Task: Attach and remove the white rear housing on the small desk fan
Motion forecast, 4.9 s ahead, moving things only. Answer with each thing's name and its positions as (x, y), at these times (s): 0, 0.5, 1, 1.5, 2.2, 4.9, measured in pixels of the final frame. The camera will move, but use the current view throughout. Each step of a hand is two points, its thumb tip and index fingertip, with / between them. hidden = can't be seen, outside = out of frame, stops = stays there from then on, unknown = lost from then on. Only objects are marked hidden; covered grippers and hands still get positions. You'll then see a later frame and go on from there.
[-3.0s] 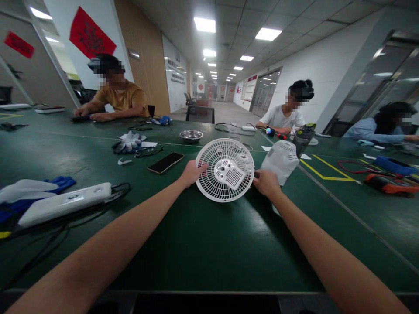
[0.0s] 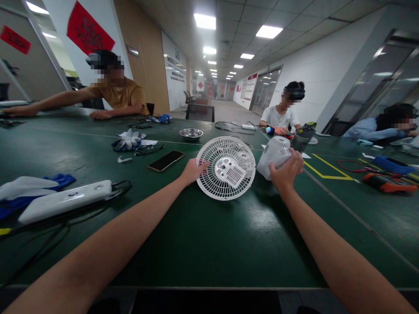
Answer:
right hand: (273, 164)/(290, 149) (246, 169)/(240, 170) (243, 168)/(232, 173) (243, 168)/(232, 173) (245, 167)/(242, 169) unknown

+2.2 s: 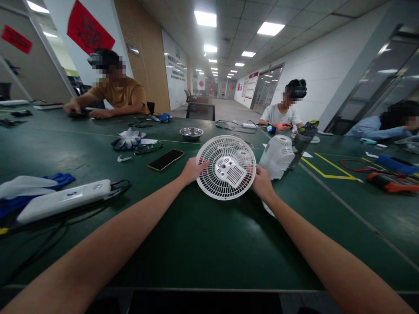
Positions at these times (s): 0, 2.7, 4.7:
left hand: (210, 161)/(209, 162) (211, 161)/(209, 163) (196, 148)/(204, 165)

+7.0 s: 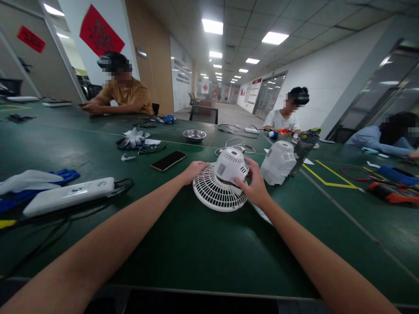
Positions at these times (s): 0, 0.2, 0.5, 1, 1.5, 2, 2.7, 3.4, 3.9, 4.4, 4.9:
left hand: (210, 164)/(211, 166) (210, 163)/(210, 166) (210, 164)/(211, 166) (210, 166)/(215, 165) (217, 171)/(223, 169) (225, 181)/(227, 167) stops

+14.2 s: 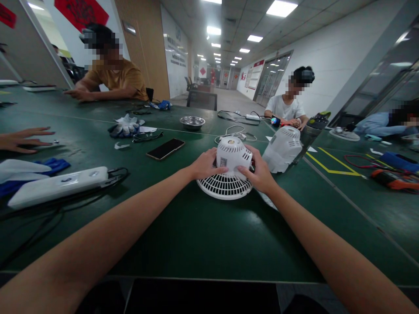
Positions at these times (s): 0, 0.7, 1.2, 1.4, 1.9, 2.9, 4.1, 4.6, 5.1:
white round fan grille with motor: (224, 181) (224, 181) (224, 181) (224, 181) (228, 178) (227, 181) (225, 169) (229, 155) (231, 162)
white vented rear housing with label: (234, 155) (234, 156) (235, 157) (235, 156) (238, 159) (235, 159) (243, 151) (246, 159) (259, 158)
left hand: (228, 170)/(229, 152) (227, 170)/(228, 153) (229, 170)/(228, 155) (229, 170)/(228, 154) (225, 163)/(228, 142) (230, 178)/(231, 140) unknown
right hand: (238, 168)/(243, 146) (238, 170)/(244, 146) (238, 173)/(246, 147) (236, 175)/(246, 147) (245, 170)/(250, 144) (243, 178)/(242, 147) (240, 167)/(255, 143) (251, 157)/(240, 161) (252, 158)/(261, 144)

